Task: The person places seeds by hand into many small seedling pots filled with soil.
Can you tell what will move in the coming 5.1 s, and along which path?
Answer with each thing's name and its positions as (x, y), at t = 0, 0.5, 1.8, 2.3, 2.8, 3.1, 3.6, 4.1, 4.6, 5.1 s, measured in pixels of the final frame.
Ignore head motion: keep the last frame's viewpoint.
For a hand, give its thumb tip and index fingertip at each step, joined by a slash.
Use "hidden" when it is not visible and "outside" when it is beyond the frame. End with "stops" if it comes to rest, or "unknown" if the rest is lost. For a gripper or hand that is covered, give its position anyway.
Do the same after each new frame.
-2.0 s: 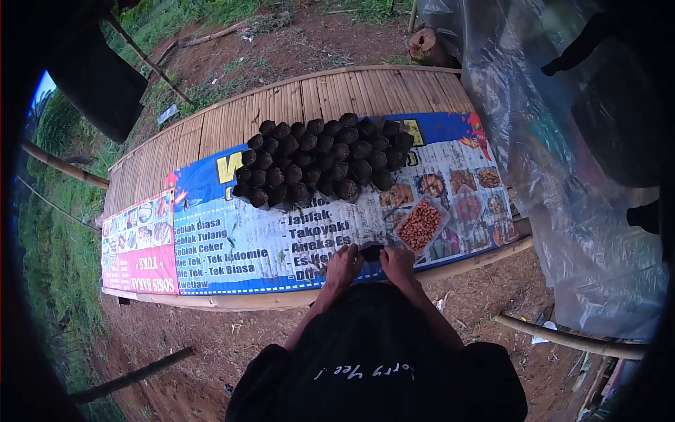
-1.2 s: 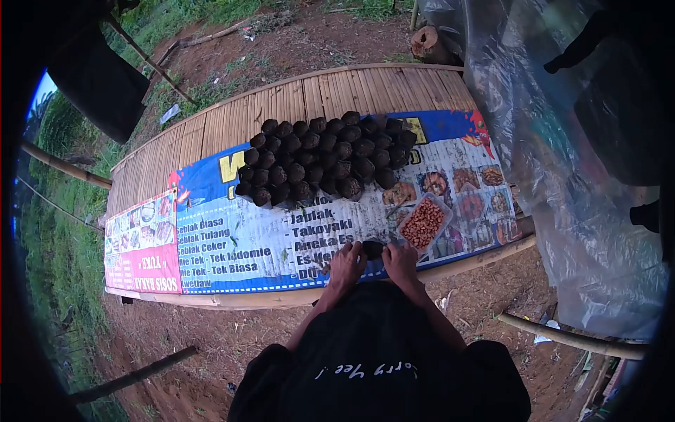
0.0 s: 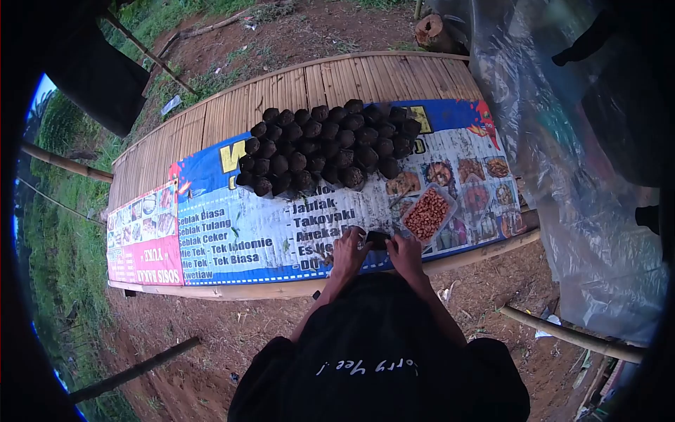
left hand: (370, 243)/(361, 233) (363, 237)/(357, 233) (364, 254)/(362, 238) (364, 248)/(361, 238) (365, 238)/(360, 239) (364, 242)/(360, 242) (364, 247)/(360, 248) (364, 241)/(361, 239) stops
right hand: (386, 241)/(394, 244) (388, 242)/(395, 244) (377, 233)/(379, 231) (437, 201)/(437, 194) (387, 239)/(393, 241) (390, 238)/(394, 241) (385, 243)/(389, 248) (386, 246)/(391, 249) (382, 240)/(386, 242) (385, 237)/(390, 239)

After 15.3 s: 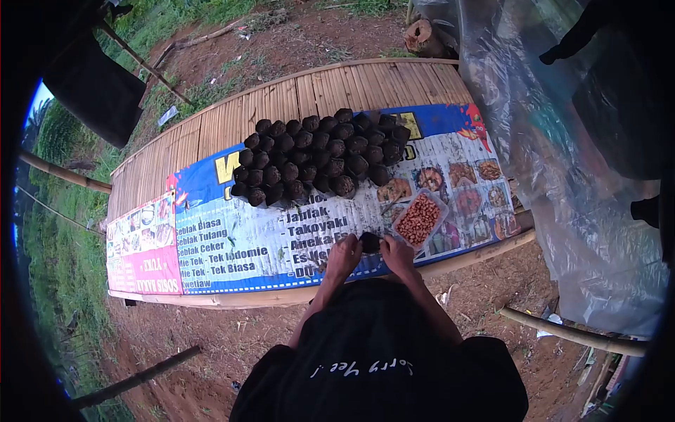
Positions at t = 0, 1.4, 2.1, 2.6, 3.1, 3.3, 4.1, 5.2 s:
left hand: (359, 242)/(355, 245) (362, 264)/(348, 236) (353, 242)/(346, 234) (355, 237)/(353, 237) (349, 237)/(348, 236) (347, 239)/(347, 235) (362, 253)/(358, 225) (358, 238)/(348, 233)
right hand: (381, 240)/(386, 243) (379, 256)/(379, 230) (366, 245)/(378, 243) (373, 240)/(377, 243) (370, 237)/(375, 243) (375, 237)/(378, 239) (380, 248)/(375, 238) (375, 239)/(384, 243)

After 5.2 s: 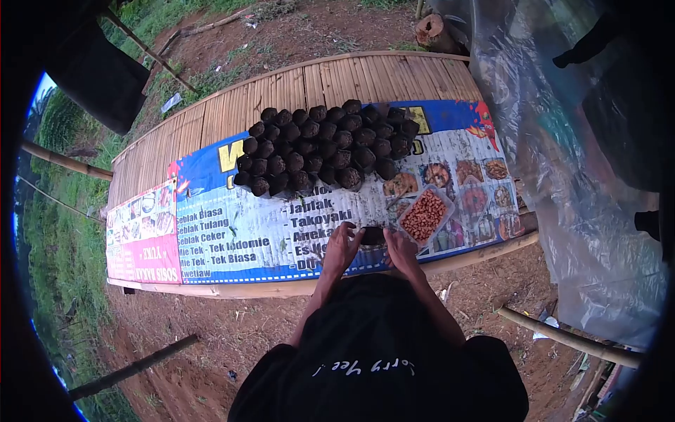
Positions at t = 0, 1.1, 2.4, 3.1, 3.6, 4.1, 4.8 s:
left hand: (362, 233)/(352, 226) (358, 231)/(353, 233) (359, 231)/(356, 231) (358, 230)/(355, 230) (358, 229)/(356, 228) (362, 229)/(357, 229) (360, 236)/(355, 240)

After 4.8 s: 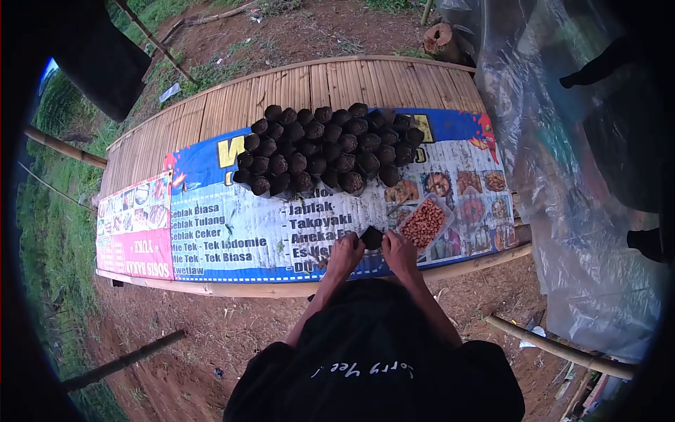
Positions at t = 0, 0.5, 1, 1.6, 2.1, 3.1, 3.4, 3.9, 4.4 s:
left hand: (361, 241)/(355, 245) (360, 241)/(355, 242) (361, 240)/(358, 238) (360, 235)/(356, 234) (360, 235)/(357, 233) (365, 227)/(354, 232) (367, 237)/(359, 241) stops

